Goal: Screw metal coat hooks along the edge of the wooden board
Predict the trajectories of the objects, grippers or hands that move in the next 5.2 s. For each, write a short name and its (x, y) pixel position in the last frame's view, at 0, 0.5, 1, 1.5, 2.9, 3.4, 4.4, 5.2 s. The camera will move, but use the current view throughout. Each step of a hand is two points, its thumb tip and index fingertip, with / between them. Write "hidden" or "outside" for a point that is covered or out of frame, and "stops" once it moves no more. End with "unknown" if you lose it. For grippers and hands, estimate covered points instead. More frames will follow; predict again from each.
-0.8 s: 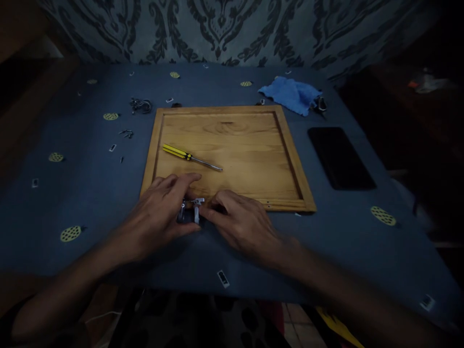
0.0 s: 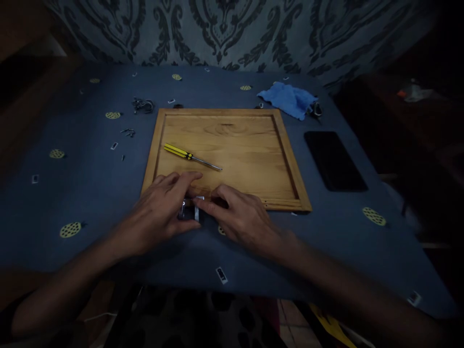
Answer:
yellow and black screwdriver: (189, 157) (189, 157) (189, 157) (186, 154) (213, 177) (212, 180) (199, 178) (206, 180)
right hand: (215, 205)/(196, 201) (218, 205)/(196, 197) (221, 179)/(200, 168) (187, 159)/(180, 153) (205, 183)/(214, 176) (200, 187)/(212, 179) (187, 184)/(191, 159) (196, 180)/(203, 178)

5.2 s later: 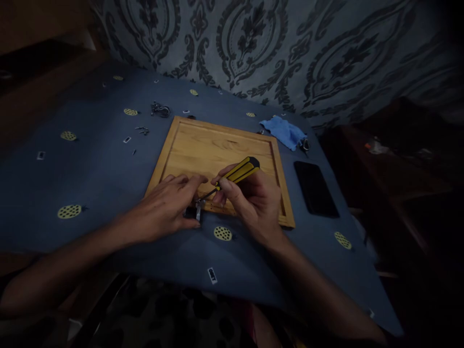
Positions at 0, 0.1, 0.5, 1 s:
right hand: (217, 179)/(219, 180) (217, 180)/(219, 180) (206, 183)/(218, 184) (209, 183)/(209, 176)

